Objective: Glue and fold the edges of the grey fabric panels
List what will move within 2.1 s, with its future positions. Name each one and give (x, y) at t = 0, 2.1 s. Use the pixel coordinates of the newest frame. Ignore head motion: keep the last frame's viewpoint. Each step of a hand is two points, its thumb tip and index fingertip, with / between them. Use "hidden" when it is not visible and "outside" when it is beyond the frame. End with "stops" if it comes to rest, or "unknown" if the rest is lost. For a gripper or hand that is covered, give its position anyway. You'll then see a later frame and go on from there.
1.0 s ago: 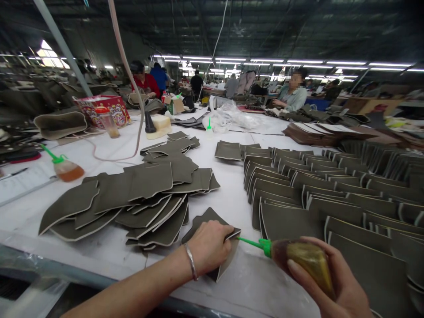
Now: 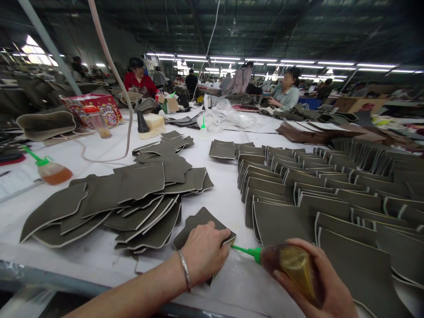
glue squeeze bottle with green nozzle: (289, 267) (283, 292)
left hand: (225, 243)/(230, 240) (222, 242)/(229, 230)
right hand: (281, 262)/(289, 241) (278, 287)/(282, 261)

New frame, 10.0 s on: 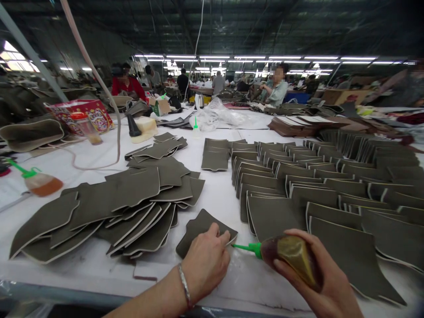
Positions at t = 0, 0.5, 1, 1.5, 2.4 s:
glue squeeze bottle with green nozzle: (289, 257) (290, 246) (288, 261) (287, 277) (288, 281)
left hand: (222, 248)/(229, 246) (223, 249)/(232, 238) stops
right hand: (280, 251)/(287, 234) (283, 246)/(288, 230) (282, 257)/(286, 241) (281, 273)/(283, 253) (281, 279)/(286, 255)

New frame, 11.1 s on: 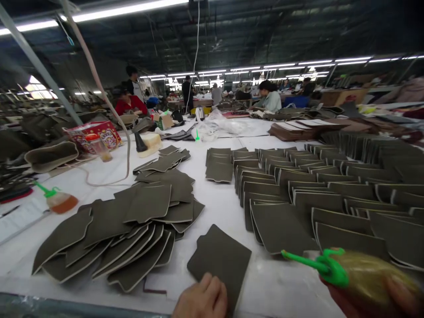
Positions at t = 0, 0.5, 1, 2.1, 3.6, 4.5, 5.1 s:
glue squeeze bottle with green nozzle: hidden hidden (321, 274) (290, 252) (286, 282) (288, 265) (292, 266)
grey fabric panel: (219, 263) (216, 257) (212, 248) stops
left hand: (215, 300)/(221, 296) (236, 285)/(235, 263) (225, 260)/(232, 249) (227, 254)/(236, 242) stops

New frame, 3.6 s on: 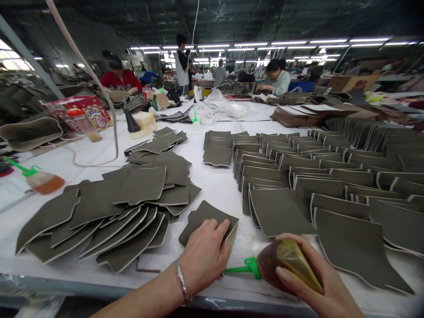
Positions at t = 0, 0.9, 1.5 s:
glue squeeze bottle with green nozzle: (286, 265) (290, 248) (293, 249)
right hand: (282, 255)/(283, 237) (282, 245)/(287, 230) (285, 243)/(293, 227)

